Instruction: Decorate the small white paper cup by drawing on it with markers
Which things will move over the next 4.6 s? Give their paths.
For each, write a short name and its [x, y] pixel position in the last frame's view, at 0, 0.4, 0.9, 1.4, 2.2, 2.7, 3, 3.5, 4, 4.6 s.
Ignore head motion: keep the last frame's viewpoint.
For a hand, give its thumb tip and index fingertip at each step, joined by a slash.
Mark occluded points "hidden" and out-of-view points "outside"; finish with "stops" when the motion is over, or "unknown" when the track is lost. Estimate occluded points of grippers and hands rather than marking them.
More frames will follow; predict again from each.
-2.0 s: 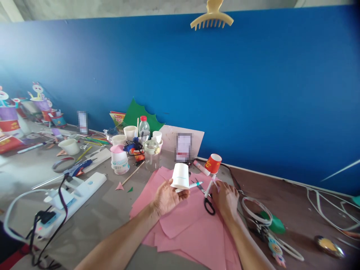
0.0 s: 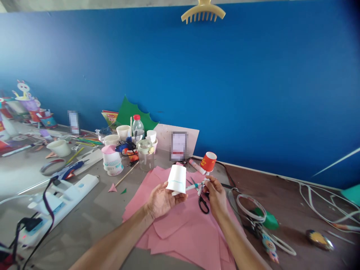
small white paper cup: [177, 179] [177, 180] [179, 182] [180, 183] [177, 181] [178, 184] [177, 184] [179, 184] [177, 183] [181, 186]
right hand: [204, 178]/[206, 177] [201, 179]/[203, 178] [201, 180]/[202, 180] [201, 181]/[202, 181] [209, 179]/[209, 180] [204, 179]/[206, 179] [203, 179]/[205, 179] [200, 182]/[202, 183] [198, 183]/[200, 185] [196, 181]/[201, 190]

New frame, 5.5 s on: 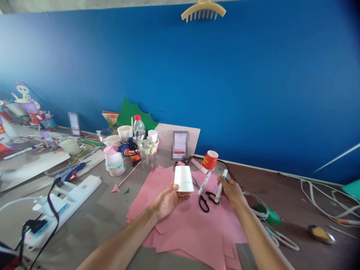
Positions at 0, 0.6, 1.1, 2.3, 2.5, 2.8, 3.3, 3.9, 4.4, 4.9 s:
small white paper cup: [183, 178] [186, 183] [185, 182] [175, 173] [173, 173] [170, 170] [189, 190] [187, 184] [183, 183] [184, 185]
white marker with pink tip: [204, 184] [202, 187] hidden [188, 206] [185, 218] [189, 196] [206, 174] [216, 190] [214, 192] [214, 199]
pink marker's white cap: [209, 174] [206, 181] hidden [181, 188] [176, 194] [191, 178] [207, 177] [227, 176] [224, 177] [231, 175]
left hand: [177, 185]/[185, 180] [187, 192]/[187, 182] [188, 191]/[186, 182] [170, 175]/[177, 176] [167, 172]/[174, 173] [165, 171]/[173, 171] [183, 194]/[192, 193] [185, 192]/[189, 183] [183, 192]/[177, 175] [195, 207]/[198, 206]
right hand: [215, 174]/[220, 182] [208, 183]/[204, 177] [206, 182]/[207, 186] [189, 201]/[180, 198] [187, 216]/[177, 218] [192, 198]/[185, 192] [201, 185]/[199, 178] [220, 173]/[215, 178] [218, 174]/[212, 179] unknown

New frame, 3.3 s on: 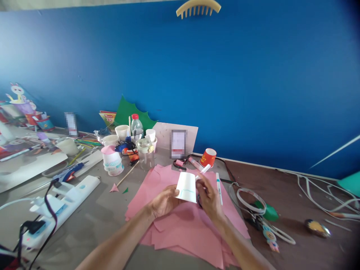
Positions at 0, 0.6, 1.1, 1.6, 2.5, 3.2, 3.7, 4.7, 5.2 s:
small white paper cup: [187, 187] [185, 182] [181, 181] [182, 183] [182, 183] [182, 183] [182, 183] [182, 178] [179, 181]
white marker with pink tip: [203, 172] [212, 187] [210, 189] [210, 196] [208, 213] [189, 200] [209, 183] [197, 187] [196, 189]
pink marker's white cap: [205, 175] [225, 173] [222, 175] [228, 173] [242, 168] [209, 174] stops
left hand: [181, 192]/[190, 191] [183, 190]/[187, 181] [181, 190]/[175, 173] [193, 204]/[196, 203] [201, 220]/[206, 232] [190, 195]/[195, 207] [177, 184]/[177, 181] [181, 188]/[173, 167] [182, 194]/[167, 167]
right hand: [199, 183]/[197, 176] [217, 170]/[213, 176] [216, 172]/[210, 176] unknown

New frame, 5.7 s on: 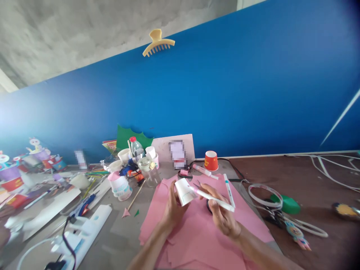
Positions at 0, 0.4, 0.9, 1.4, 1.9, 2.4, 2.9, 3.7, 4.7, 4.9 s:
small white paper cup: [184, 192] [188, 194] [189, 196] stops
white marker with pink tip: [213, 199] [214, 208] [212, 214] [211, 216] [210, 217] [212, 214] [213, 213] [211, 216] [214, 212] [214, 214]
left hand: [190, 201]/[176, 181] [192, 202]/[182, 183] stops
right hand: [212, 198]/[198, 186] [199, 202]/[200, 205] [199, 207]/[198, 211] [198, 208]/[197, 209] [197, 208]/[197, 211] [198, 206]/[198, 210] [199, 206]/[199, 209] [198, 209]/[198, 214] [200, 206]/[202, 213] [199, 207]/[202, 214]

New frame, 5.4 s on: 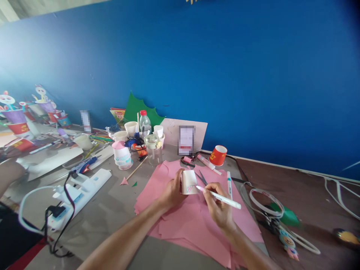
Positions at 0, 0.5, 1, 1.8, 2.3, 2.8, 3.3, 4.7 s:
white marker with pink tip: [219, 197] [215, 202] [220, 195] [222, 192] [218, 196] [222, 190] [219, 194] [223, 188]
right hand: [205, 188]/[205, 194] [201, 193]/[202, 200] [206, 187]/[207, 193] [208, 184]/[210, 191] [203, 189]/[206, 198] [208, 184]/[210, 191] [205, 188]/[209, 196] [210, 183]/[213, 189]

